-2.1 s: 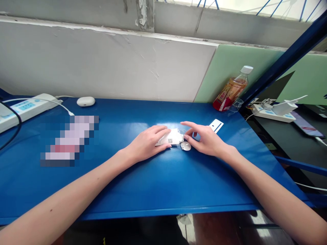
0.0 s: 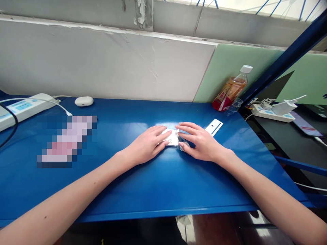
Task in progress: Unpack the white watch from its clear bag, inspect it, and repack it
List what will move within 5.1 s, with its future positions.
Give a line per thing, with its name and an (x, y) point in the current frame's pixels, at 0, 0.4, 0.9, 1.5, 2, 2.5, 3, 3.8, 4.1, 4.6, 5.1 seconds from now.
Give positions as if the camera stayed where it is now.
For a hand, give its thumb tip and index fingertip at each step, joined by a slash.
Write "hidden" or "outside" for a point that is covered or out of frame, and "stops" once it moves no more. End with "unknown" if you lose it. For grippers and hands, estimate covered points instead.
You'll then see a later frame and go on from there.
clear plastic bag with paper insert: (172, 138) (172, 138) (172, 139) (172, 139) (171, 138) (173, 138) (176, 132) (179, 148) (176, 143) stops
white wristwatch: hidden hidden hidden hidden hidden hidden (182, 128) (179, 141) (175, 138) stops
left hand: (167, 142)/(172, 133) (167, 142)/(173, 134) (167, 143)/(172, 134) (168, 142)/(172, 135) (172, 147)/(171, 127) (170, 146)/(177, 129) (161, 135)/(167, 119) (175, 164)/(177, 131) (173, 157)/(171, 128) stops
right hand: (180, 144)/(176, 138) (180, 145)/(173, 139) (179, 146)/(174, 140) (174, 153)/(174, 140) (186, 133)/(178, 130) (186, 134)/(179, 133) (194, 121)/(194, 125) (184, 128)/(181, 131) (178, 147)/(176, 126) (182, 156)/(177, 126) (183, 155)/(180, 124)

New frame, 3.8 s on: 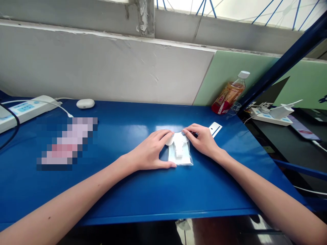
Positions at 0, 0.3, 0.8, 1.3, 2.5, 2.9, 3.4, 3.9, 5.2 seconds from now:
clear plastic bag with paper insert: (179, 151) (176, 146) (177, 145) (176, 145) (171, 141) (172, 141) (172, 141) (172, 141) (175, 140)
left hand: (176, 167)/(177, 134) (174, 160)/(172, 131) (173, 158)/(171, 130) (173, 160)/(171, 130) (166, 152)/(165, 131) (166, 152)/(164, 130) (166, 154)/(164, 130) (166, 154)/(164, 130) (166, 141)/(172, 136)
right hand: (184, 131)/(181, 133) (179, 150)/(176, 129) (183, 158)/(177, 129) (184, 158)/(180, 127) (186, 150)/(182, 132) (186, 149)/(183, 131) (186, 149)/(182, 132) (185, 148)/(182, 130) (189, 146)/(180, 141)

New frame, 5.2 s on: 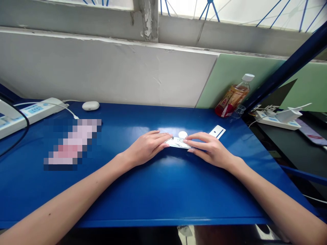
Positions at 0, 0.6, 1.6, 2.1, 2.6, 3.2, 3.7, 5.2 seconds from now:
left hand: (168, 144)/(174, 139) (167, 144)/(172, 132) (171, 159)/(167, 132) (171, 159)/(168, 133) (170, 158)/(168, 133) (170, 157)/(170, 133) (173, 154)/(173, 134) (175, 156)/(172, 136)
right hand: (192, 149)/(182, 144) (193, 140)/(190, 133) (186, 157)/(184, 135) (186, 158)/(184, 134) (187, 158)/(184, 134) (187, 159)/(184, 134) (188, 155)/(183, 135) (191, 145)/(182, 139)

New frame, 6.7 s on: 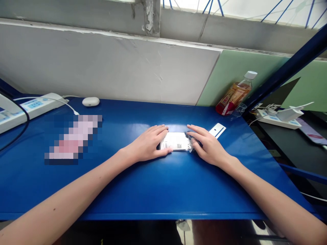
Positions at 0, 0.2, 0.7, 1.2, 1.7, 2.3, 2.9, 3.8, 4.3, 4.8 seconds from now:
clear plastic bag with paper insert: (175, 142) (174, 141) (173, 141) (173, 141) (173, 140) (173, 141) (173, 141) (171, 139) (171, 142) (159, 136)
white wristwatch: hidden hidden (191, 143) (190, 142) (190, 141) (191, 140) (196, 142) (193, 132) (212, 114) (189, 139)
left hand: (172, 151)/(171, 133) (170, 150)/(170, 132) (169, 149)/(169, 132) (171, 152)/(170, 132) (171, 151)/(169, 132) (171, 151)/(168, 132) (171, 151)/(169, 133) (168, 149)/(167, 132) (166, 151)/(166, 129) (189, 147)/(187, 140)
right hand: (193, 140)/(186, 135) (191, 141)/(186, 137) (189, 146)/(184, 139) (188, 144)/(183, 142) (196, 141)/(192, 139) (189, 145)/(186, 135) (196, 147)/(194, 141) (201, 132)/(194, 129) (220, 118)/(212, 114) (197, 141)/(190, 137)

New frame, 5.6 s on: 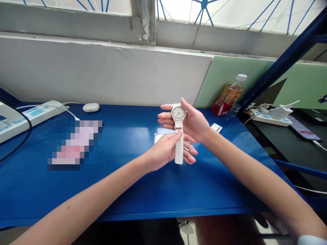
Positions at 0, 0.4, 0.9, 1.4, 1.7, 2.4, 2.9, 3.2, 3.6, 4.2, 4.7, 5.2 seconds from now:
left hand: (187, 127)/(195, 144) (183, 130)/(193, 142) (182, 132)/(193, 144) (183, 131)/(190, 145) (182, 131)/(190, 146) (182, 133)/(193, 144) (183, 132)/(193, 143) (180, 132)/(191, 143) (181, 132)/(191, 143) (182, 133)/(191, 143) (183, 133)/(193, 144) (183, 132)/(187, 136)
right hand: (183, 94)/(161, 110) (175, 109)/(160, 116) (173, 111)/(161, 113) (181, 99)/(160, 114) (180, 100)/(159, 115) (179, 102)/(159, 115) (179, 103)/(160, 115) (179, 103)/(160, 115) (178, 104)/(160, 115) (179, 104)/(160, 115) (180, 103)/(159, 112) (178, 100)/(174, 109)

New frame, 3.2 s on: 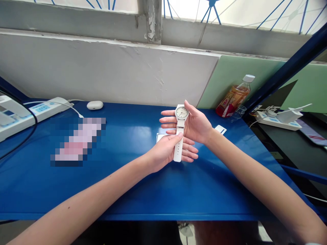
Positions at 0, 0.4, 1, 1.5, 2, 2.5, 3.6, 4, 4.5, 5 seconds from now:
white wristwatch: (181, 122) (180, 123) (181, 123) (181, 123) (184, 121) (184, 124) (184, 127) (184, 127) (185, 129) (186, 130)
left hand: (183, 132)/(194, 144) (184, 133)/(194, 144) (185, 133)/(195, 144) (186, 133)/(197, 145) (187, 132)/(190, 136) (189, 136)/(197, 146) (192, 143)/(199, 147) (191, 141)/(198, 145) (193, 143)/(199, 146) (191, 147)/(198, 143)
right hand: (183, 103)/(163, 114) (183, 103)/(164, 114) (183, 103)/(163, 114) (184, 103)/(163, 111) (182, 100)/(178, 108) (177, 113)/(167, 111) (189, 100)/(166, 113) (187, 101)/(166, 115) (189, 100)/(166, 115) (191, 98)/(166, 114)

